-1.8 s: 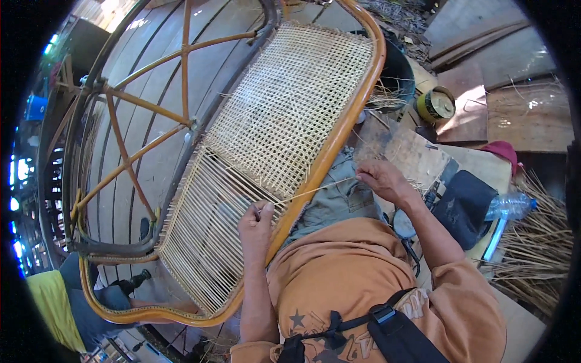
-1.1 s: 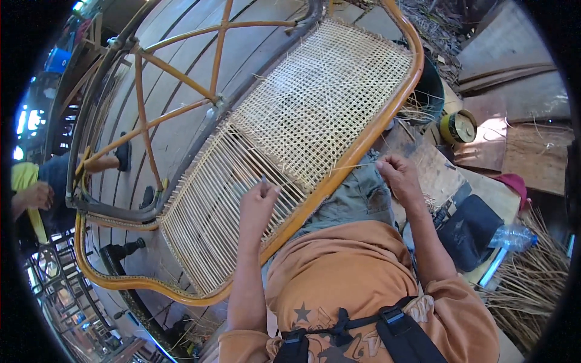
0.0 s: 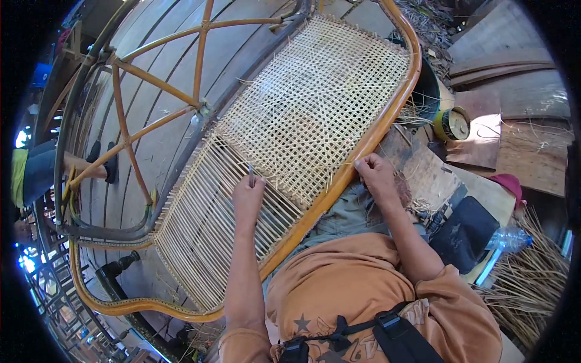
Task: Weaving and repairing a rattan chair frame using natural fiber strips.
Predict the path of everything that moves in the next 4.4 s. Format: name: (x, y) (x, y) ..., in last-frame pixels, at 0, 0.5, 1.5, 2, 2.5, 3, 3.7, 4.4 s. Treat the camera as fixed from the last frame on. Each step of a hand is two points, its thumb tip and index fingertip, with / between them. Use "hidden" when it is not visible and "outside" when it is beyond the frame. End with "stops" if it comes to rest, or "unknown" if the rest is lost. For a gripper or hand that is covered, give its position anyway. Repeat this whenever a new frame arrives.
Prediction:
thin rattan strip: (310, 172) (313, 172) (357, 198) (360, 171) (347, 188) (338, 164) (346, 158) (338, 158)
small knife with black handle: (251, 178) (251, 180) (285, 208) (307, 226) (342, 193) (319, 175) hidden hidden
left hand: (261, 180)/(259, 185) (261, 181)/(260, 187) (352, 196)/(349, 203) (323, 205)/(329, 212) (342, 197)/(334, 200) (314, 178)/(310, 182) (331, 175)/(324, 180) (331, 175)/(320, 179)
right hand: (356, 161)/(358, 167) (358, 158)/(359, 167) (382, 128)/(379, 128) (405, 130)/(401, 129) (353, 197)/(343, 189) (352, 157)/(356, 156) (355, 152)/(358, 151) (349, 151)/(349, 151)

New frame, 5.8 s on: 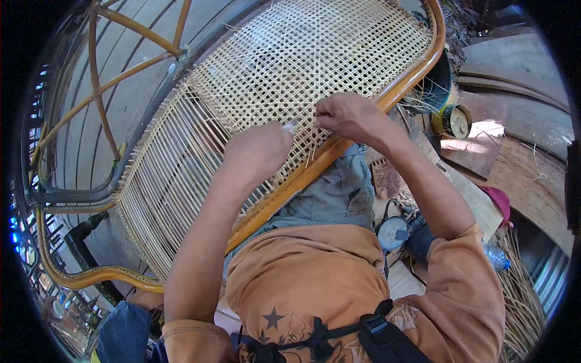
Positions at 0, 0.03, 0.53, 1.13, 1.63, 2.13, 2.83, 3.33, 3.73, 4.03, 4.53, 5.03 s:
thin rattan strip: (310, 124) (312, 128) (323, 127) (316, 130) (318, 122) (321, 157) (335, 134) (294, 118) (318, 125) (321, 127) (325, 127) (311, 107)
small knife with black handle: (285, 129) (288, 132) hidden hidden (294, 134) (309, 132) (296, 127) (276, 114) (288, 118) (239, 167) (252, 158) (290, 123)
left hand: (281, 139)/(274, 142) (282, 140)/(276, 143) (299, 141)/(292, 144) (306, 139)/(293, 143) (300, 148)/(283, 146) (325, 139)/(307, 138) (302, 135)/(292, 137) (289, 119)/(280, 126) (296, 121)/(283, 133) (296, 141)/(283, 149) (298, 144)/(291, 146) (304, 125)/(295, 133)
right hand: (314, 122)/(319, 119) (318, 124)/(323, 120) (336, 119)/(339, 118) (329, 120)/(332, 119) (328, 116)/(334, 116) (353, 114)/(355, 107) (354, 133)/(361, 134) (306, 110)/(306, 110) (322, 124)/(330, 124) (333, 123)/(337, 123) (333, 120)/(338, 121) (322, 112)/(322, 110)

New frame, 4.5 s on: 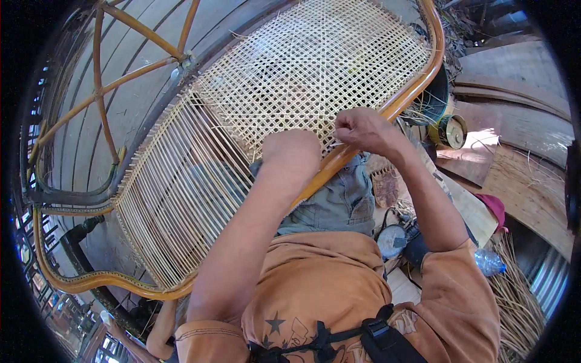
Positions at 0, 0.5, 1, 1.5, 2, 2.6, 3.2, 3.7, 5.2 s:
thin rattan strip: (330, 138) (317, 119) (329, 120) (328, 138) (340, 145) (338, 150) (341, 157) (337, 159) (330, 149)
small knife with black handle: (258, 167) (296, 134) (288, 138) (320, 120) (308, 138) (260, 119) (282, 112) (281, 115) (263, 119)
left hand: (304, 155)/(296, 156) (310, 136)/(300, 144) (290, 141)/(286, 146) (320, 125)/(311, 125) (302, 136)/(293, 139) (305, 132)/(301, 132) (317, 135)/(313, 136) (313, 143)/(315, 138) (306, 135)/(300, 137)
right hand: (338, 132)/(342, 133) (328, 125)/(328, 122) (347, 138)/(352, 134) (338, 137)/(337, 136) (356, 149)/(359, 152) (352, 157)/(358, 164) (347, 162)/(352, 167) (343, 164)/(349, 168) (333, 154)/(338, 158)

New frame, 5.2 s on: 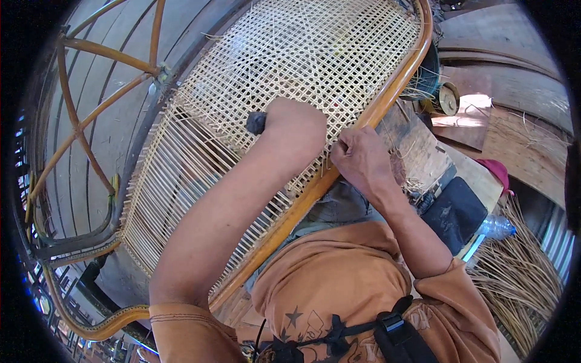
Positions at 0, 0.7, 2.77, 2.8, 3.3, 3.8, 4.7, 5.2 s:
small knife with black handle: (258, 123) (286, 132) (261, 112) (260, 111) (260, 119) (244, 119) (272, 127) (264, 136)
left hand: (307, 133)/(301, 135) (292, 135)/(272, 132) (300, 131)/(296, 131) (299, 131)/(295, 130) (299, 137)/(295, 135) (303, 137)/(286, 131) (284, 139)/(260, 144) (274, 147)/(255, 149)
right hand: (338, 147)/(344, 150) (337, 147)/(336, 138) (330, 145)/(333, 145) (329, 145)/(331, 144) (326, 150)/(327, 147) (323, 145)/(331, 143) (353, 141)/(359, 139) (356, 134)/(360, 132)

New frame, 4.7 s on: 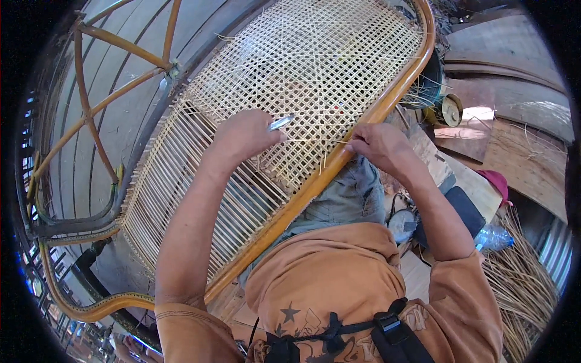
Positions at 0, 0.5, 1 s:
small knife with black handle: (275, 125) (267, 134) (264, 145)
left hand: (286, 137)/(263, 141) (276, 144)/(257, 146) (260, 152)/(255, 153)

